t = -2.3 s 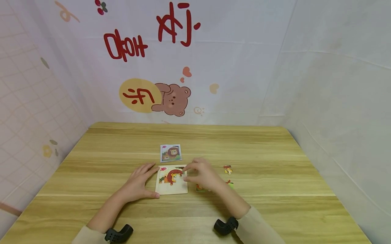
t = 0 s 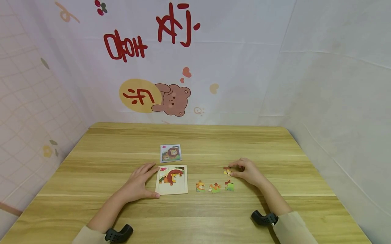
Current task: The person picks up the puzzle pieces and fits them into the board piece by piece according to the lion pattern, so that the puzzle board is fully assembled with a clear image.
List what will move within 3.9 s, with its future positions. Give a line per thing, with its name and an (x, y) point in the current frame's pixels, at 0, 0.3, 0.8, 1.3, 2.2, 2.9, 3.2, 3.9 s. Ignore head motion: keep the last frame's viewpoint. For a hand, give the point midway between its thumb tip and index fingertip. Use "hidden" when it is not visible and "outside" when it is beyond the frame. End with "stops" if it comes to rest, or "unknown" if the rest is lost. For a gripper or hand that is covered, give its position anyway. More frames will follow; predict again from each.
puzzle piece with lion face: (227, 171) (227, 171) (219, 173) (208, 176) (192, 177) (184, 176) (182, 177) (180, 178)
right hand: (230, 172) (229, 172) (221, 174) (210, 178) (194, 179) (186, 179) (184, 179) (181, 182)

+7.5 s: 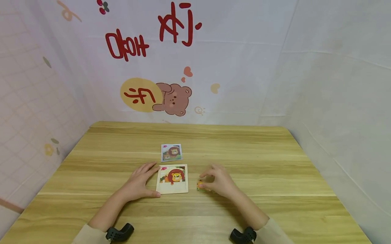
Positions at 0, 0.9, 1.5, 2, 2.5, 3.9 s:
puzzle piece with lion cub face: (200, 185) (201, 185) (188, 184) (176, 184) (167, 184) (163, 185)
right hand: (199, 184) (202, 190) (190, 188) (178, 188) (168, 189) (162, 187)

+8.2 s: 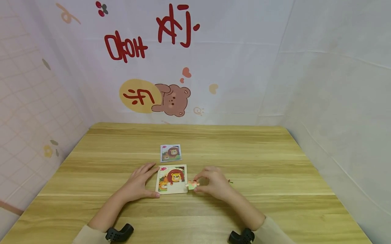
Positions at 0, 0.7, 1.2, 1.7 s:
orange and green puzzle piece with lion body: (192, 186) (174, 186) stops
right hand: (193, 188) (177, 188) (173, 190) (172, 190)

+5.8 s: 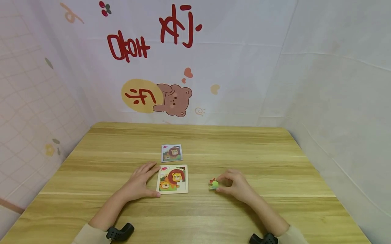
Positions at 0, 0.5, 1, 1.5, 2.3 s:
green grass corner puzzle piece: (214, 184) (199, 185) (188, 185) (182, 185) (181, 186)
right hand: (216, 189) (201, 189) (189, 188) (183, 189) (181, 187)

